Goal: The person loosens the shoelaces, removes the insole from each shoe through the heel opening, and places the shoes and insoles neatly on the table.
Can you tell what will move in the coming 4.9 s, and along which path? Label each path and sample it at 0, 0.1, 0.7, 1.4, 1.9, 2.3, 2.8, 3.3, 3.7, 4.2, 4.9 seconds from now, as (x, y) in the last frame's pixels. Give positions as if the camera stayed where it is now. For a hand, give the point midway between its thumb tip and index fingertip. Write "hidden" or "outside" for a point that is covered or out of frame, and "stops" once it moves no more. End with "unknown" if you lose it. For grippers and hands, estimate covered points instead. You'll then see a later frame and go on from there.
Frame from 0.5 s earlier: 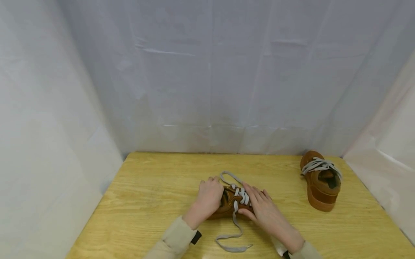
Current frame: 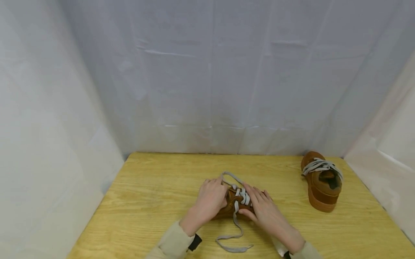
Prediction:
yellow insole: hidden hidden (223, 195) (220, 196) (208, 192) (203, 194) (211, 197) (198, 193) (191, 193) (184, 188) (174, 190)
left hand: (217, 193) (218, 195) (218, 194) (216, 184) (196, 176) (196, 184) (203, 189) (190, 182) (179, 183) (172, 180) (169, 186)

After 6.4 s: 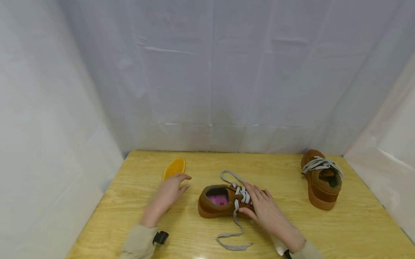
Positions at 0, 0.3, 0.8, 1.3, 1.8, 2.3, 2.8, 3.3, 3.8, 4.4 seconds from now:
brown shoe with gray laces: (235, 201) (235, 201) (235, 201) (235, 202) (236, 202) (235, 202) (238, 206) (242, 209) stops
left hand: (186, 180) (200, 176) (220, 178) (223, 181) (223, 182) (221, 182) (224, 191) (225, 192) (227, 185) (217, 189)
right hand: (236, 193) (231, 192) (218, 232) (228, 239) (246, 211) (248, 209) (254, 200) (258, 194) stops

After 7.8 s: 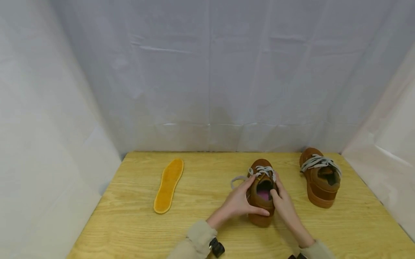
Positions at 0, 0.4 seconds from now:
brown shoe with gray laces: (261, 191) (267, 184)
left hand: (254, 189) (260, 181)
right hand: (266, 177) (271, 171)

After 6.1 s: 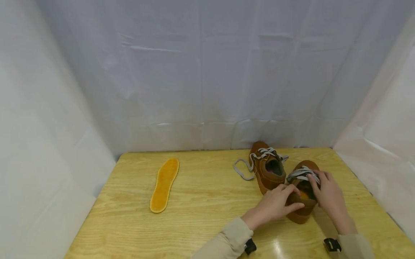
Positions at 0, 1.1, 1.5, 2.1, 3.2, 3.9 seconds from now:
brown shoe with gray laces: (302, 191) (292, 205) (292, 205) (285, 211) (261, 214) (235, 208)
left hand: (294, 198) (274, 204) (277, 205) (264, 208) (237, 205) (212, 200)
right hand: (302, 172) (299, 177) (296, 178) (293, 187) (270, 207) (245, 202)

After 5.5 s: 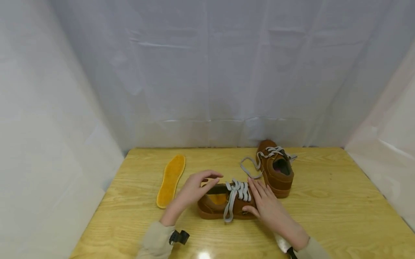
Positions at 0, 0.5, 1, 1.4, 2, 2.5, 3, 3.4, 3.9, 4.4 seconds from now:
left hand: (216, 176) (226, 184) (221, 177) (210, 165) (225, 182) (220, 174) (198, 154) (212, 164) (224, 183) (217, 169)

